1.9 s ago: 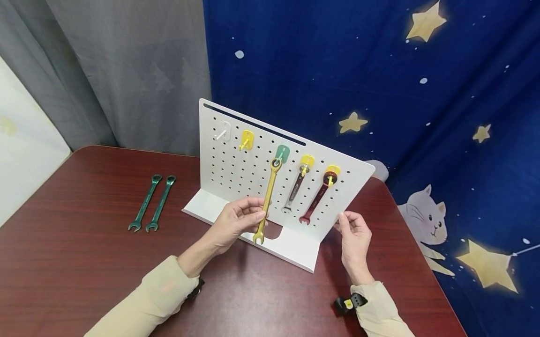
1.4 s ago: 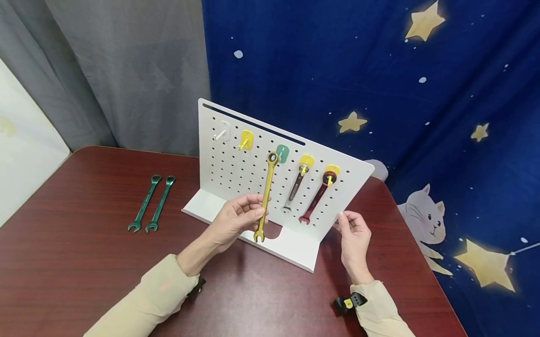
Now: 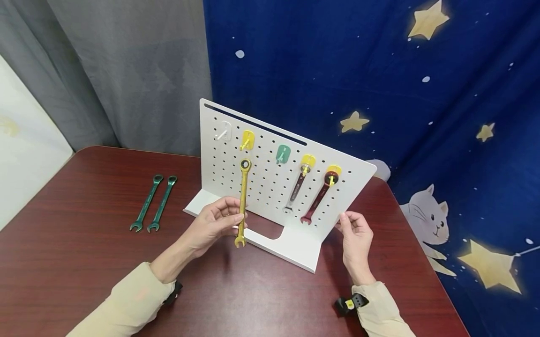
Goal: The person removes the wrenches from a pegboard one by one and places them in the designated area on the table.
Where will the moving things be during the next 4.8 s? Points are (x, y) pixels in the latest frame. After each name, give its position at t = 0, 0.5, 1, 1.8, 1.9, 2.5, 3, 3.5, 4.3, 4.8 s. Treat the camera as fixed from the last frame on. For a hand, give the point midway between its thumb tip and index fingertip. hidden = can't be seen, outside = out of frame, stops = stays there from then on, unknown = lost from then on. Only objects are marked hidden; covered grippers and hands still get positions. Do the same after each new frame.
gold wrench: (243, 202) (234, 206) (225, 206) (199, 206) (196, 205) (181, 202) (172, 202) (163, 200) (149, 199) (145, 198)
left hand: (239, 214) (229, 216) (220, 216) (195, 212) (191, 211) (176, 207) (166, 207) (154, 205) (139, 204) (136, 202)

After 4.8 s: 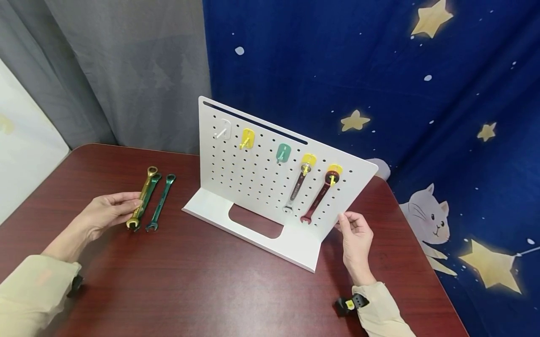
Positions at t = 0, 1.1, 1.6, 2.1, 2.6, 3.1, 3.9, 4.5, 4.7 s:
gold wrench: (143, 198) (132, 200) stops
left hand: (134, 201) (127, 203) (123, 203) (124, 205) (122, 205) (122, 206) (122, 196) (164, 189) (175, 191)

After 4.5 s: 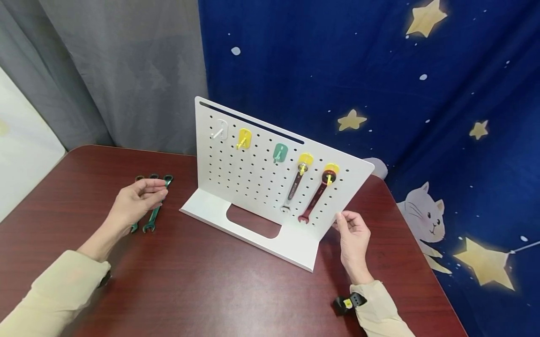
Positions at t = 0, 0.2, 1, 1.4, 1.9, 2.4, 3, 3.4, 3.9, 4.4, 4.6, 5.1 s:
silver wrench: (294, 188) (294, 188) (294, 188) (294, 188) (294, 188) (294, 188) (294, 188) (296, 190) (296, 193) (296, 196) (294, 198) (293, 201)
left hand: (161, 189) (172, 192) (222, 205) (245, 208) (266, 205) (277, 202) (285, 200) (289, 200) (290, 201) (290, 205) (289, 204) (287, 209)

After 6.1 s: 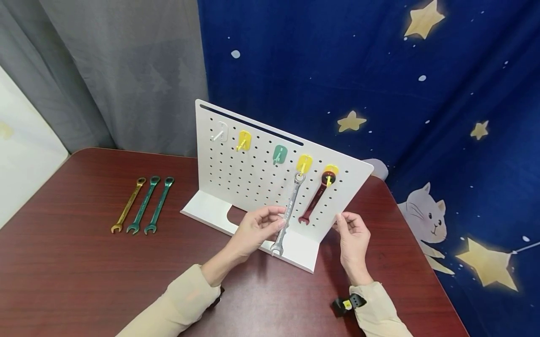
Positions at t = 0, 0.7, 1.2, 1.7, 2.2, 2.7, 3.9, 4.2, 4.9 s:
silver wrench: (289, 213) (287, 216) (287, 213) (283, 212) (276, 216) (265, 220) (229, 221) (223, 221) (203, 219)
left hand: (281, 218) (279, 220) (280, 218) (277, 219) (271, 223) (260, 227) (224, 227) (217, 227) (198, 224)

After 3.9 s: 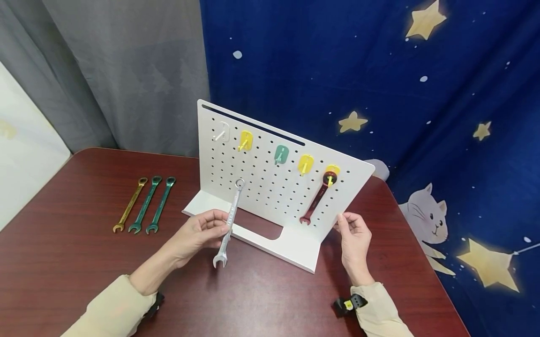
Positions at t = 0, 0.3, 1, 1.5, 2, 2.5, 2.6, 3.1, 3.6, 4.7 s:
silver wrench: (230, 221) (224, 221) (205, 219) (193, 216) (178, 214) (164, 210) (161, 208) (151, 208) (142, 203) (122, 204)
left hand: (225, 227) (219, 226) (199, 223) (187, 221) (171, 217) (158, 213) (154, 212) (142, 211) (131, 207) (114, 207)

